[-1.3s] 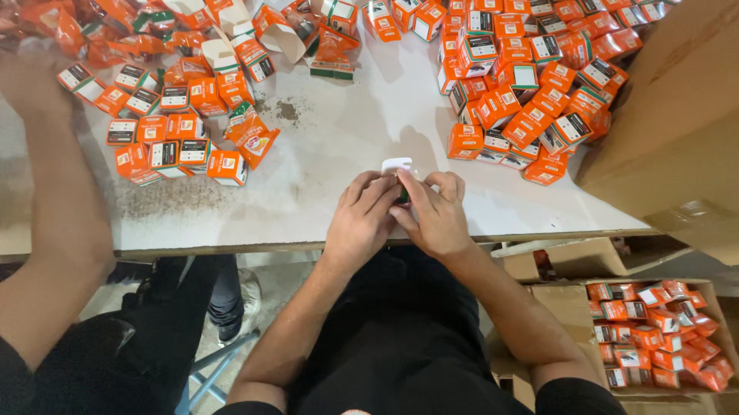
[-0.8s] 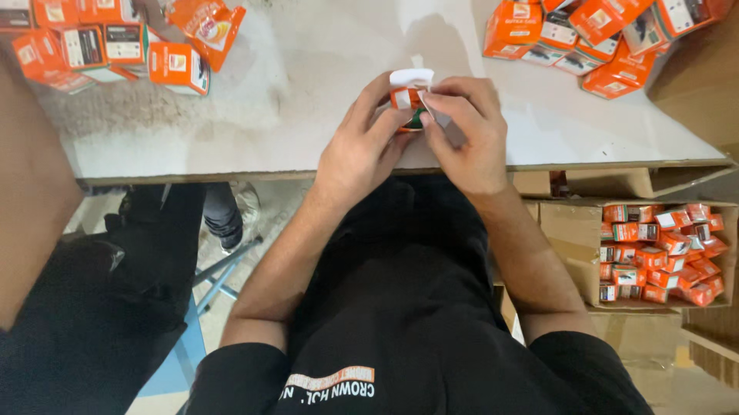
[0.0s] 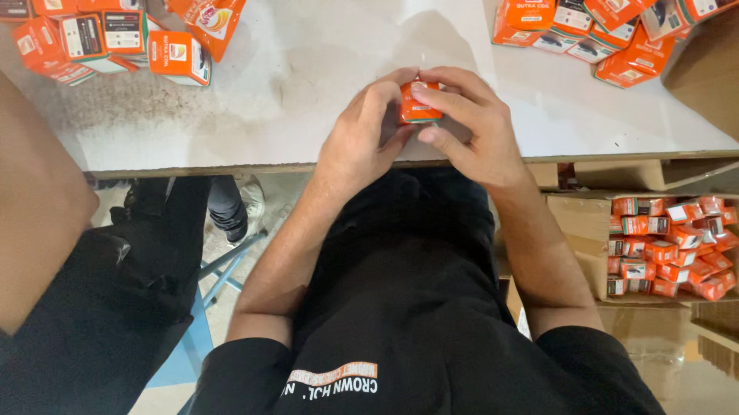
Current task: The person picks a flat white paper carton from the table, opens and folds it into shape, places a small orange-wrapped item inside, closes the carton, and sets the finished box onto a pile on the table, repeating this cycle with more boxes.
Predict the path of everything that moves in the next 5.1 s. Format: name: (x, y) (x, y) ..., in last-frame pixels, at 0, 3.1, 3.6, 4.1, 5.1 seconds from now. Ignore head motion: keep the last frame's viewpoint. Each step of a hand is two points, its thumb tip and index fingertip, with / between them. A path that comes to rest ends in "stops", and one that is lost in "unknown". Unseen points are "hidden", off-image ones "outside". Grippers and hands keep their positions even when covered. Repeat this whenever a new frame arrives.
small orange and white carton: hidden outside (414, 66) (410, 72) (416, 74)
orange-wrapped packet: hidden (475, 66) (468, 74) (446, 85) (416, 79)
left hand: (411, 129)/(398, 96) outside (391, 56)/(379, 32) (414, 97)/(395, 52) (415, 106)/(411, 44)
right hand: (420, 134)/(420, 95) (450, 47)/outside (449, 49)/(457, 32) (427, 95)/(441, 46) (434, 88)/(432, 57)

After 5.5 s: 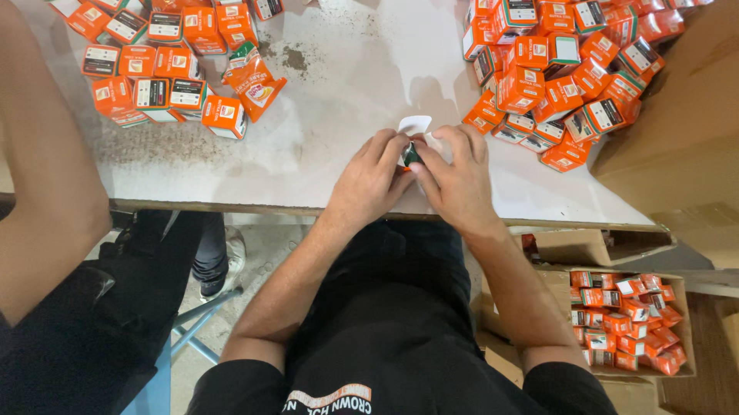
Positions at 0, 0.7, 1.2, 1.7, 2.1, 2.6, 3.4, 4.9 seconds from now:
small orange and white carton: (411, 150) (417, 149) (419, 164) (419, 162) (420, 163) (594, 57) (596, 49) (596, 49)
left hand: (412, 175)/(408, 140) (409, 174)/(410, 155) (408, 181)/(402, 160) (410, 187)/(412, 171) (410, 185)/(413, 168) unknown
right hand: (415, 166)/(419, 145) (427, 165)/(423, 146) (418, 184)/(418, 156) (418, 181)/(420, 168) (426, 187)/(417, 174) (584, 75)/(608, 50) (406, 120)/(413, 88) (434, 157)/(443, 132)

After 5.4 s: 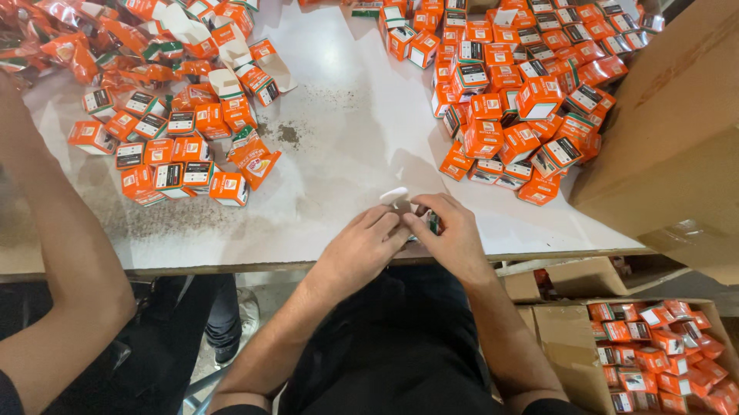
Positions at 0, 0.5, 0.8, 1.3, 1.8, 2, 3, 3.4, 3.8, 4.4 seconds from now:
orange-wrapped packet: (430, 220) (427, 222) (425, 216) (418, 222) (408, 220) (409, 216) (401, 209) (406, 218) hidden hidden
left hand: (392, 248)/(408, 228) (375, 237)/(372, 227) (396, 238)/(386, 216) (402, 240)/(396, 199) (399, 238)/(398, 203) (399, 236)/(399, 207) (405, 236)/(401, 204) (407, 235)/(398, 204) (399, 236)/(399, 210) (405, 237)/(399, 223)
right hand: (411, 218)/(416, 201) (413, 214)/(415, 207) (409, 216)/(420, 194) (413, 227)/(439, 205) (403, 227)/(408, 196) (406, 254)/(410, 214) (411, 206)/(410, 201) (411, 220)/(411, 205) (408, 229)/(410, 204) (417, 225)/(417, 209)

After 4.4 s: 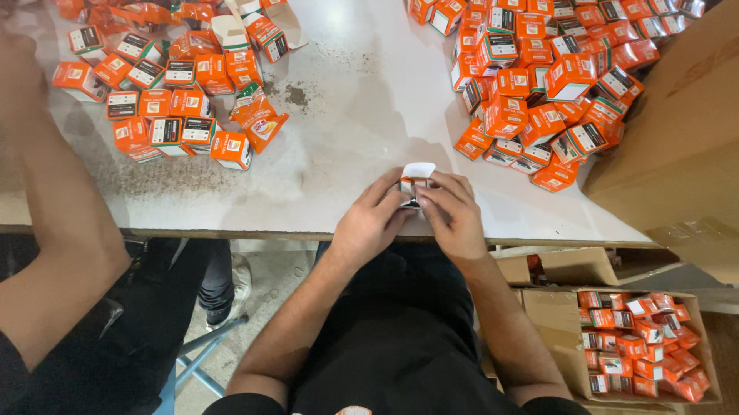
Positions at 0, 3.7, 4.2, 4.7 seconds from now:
small orange and white carton: (415, 188) (410, 197) (407, 195) (449, 185)
right hand: (421, 201)/(423, 186) (412, 216)/(411, 197) (412, 213)/(409, 194) (447, 205)/(451, 185)

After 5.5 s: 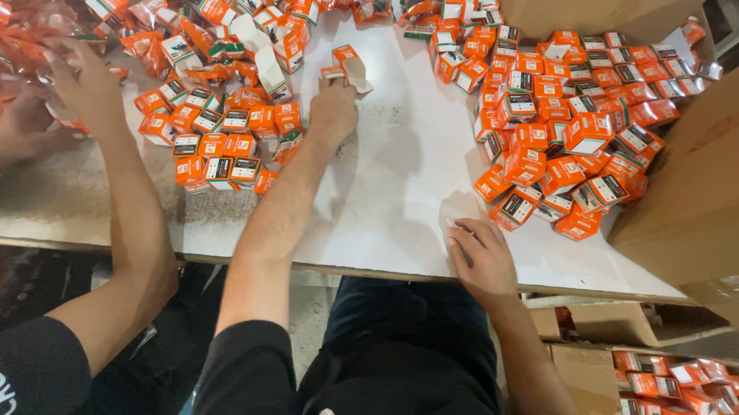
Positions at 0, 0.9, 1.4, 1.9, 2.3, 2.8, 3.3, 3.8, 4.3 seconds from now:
small orange and white carton: hidden (425, 98) (425, 98) (425, 98) (425, 98) (425, 98) (425, 98) (471, 188) (440, 234)
orange-wrapped packet: hidden hidden hidden hidden hidden (330, 108) (462, 241) (477, 261) (474, 243)
small orange and white carton: (335, 78) (352, 171) (352, 171) (352, 171) hidden hidden hidden hidden hidden
bunch of orange cartons and packets: hidden (456, 3) (443, 23) (400, 104) (396, 132) stops
left hand: (358, 103)/(357, 90) outside (465, 26)/(466, 2) (412, 97)/(414, 73) (402, 76)/(400, 43) (330, 107)/(333, 94) (452, 238)/(459, 236) (448, 194)/(461, 186) (417, 249)/(427, 232)
right hand: (453, 243)/(454, 230) (469, 278)/(472, 267) (474, 271)/(478, 261) (472, 273)/(475, 261) (419, 242)/(418, 221) (434, 235)/(435, 222) (444, 245)/(468, 208) (484, 240)/(477, 226) (459, 237)/(458, 221)

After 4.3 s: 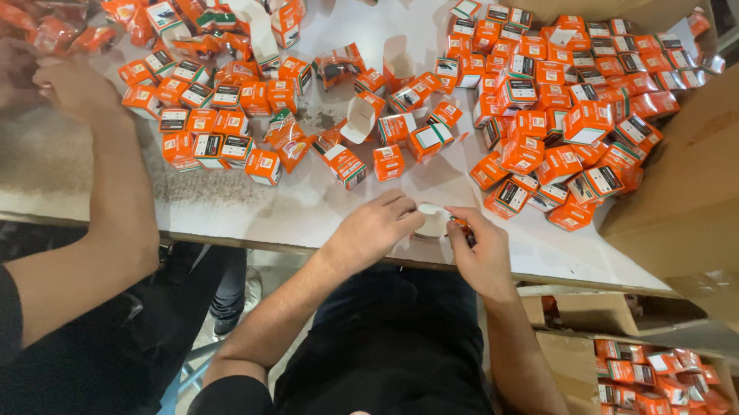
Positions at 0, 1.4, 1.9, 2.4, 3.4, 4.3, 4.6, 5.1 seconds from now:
small orange and white carton: (432, 220) (427, 211) (430, 215) (428, 217) (434, 231) (433, 233) (532, 228) (537, 208)
orange-wrapped packet: (465, 231) (425, 217) (428, 220) (424, 221) hidden hidden hidden hidden
left hand: (408, 235)/(418, 217) (425, 236)/(424, 196) (423, 240)/(423, 206) (421, 240)/(416, 209) (418, 252)/(416, 236) (415, 257)/(422, 243) (404, 210)/(413, 195) (335, 143)/(328, 124)
right hand: (450, 224)/(450, 207) (438, 231)/(431, 201) (441, 232)/(440, 212) (428, 239)/(430, 215) (437, 242)/(450, 217) (438, 261)/(438, 242) (531, 248)/(535, 234) (564, 238)/(573, 228)

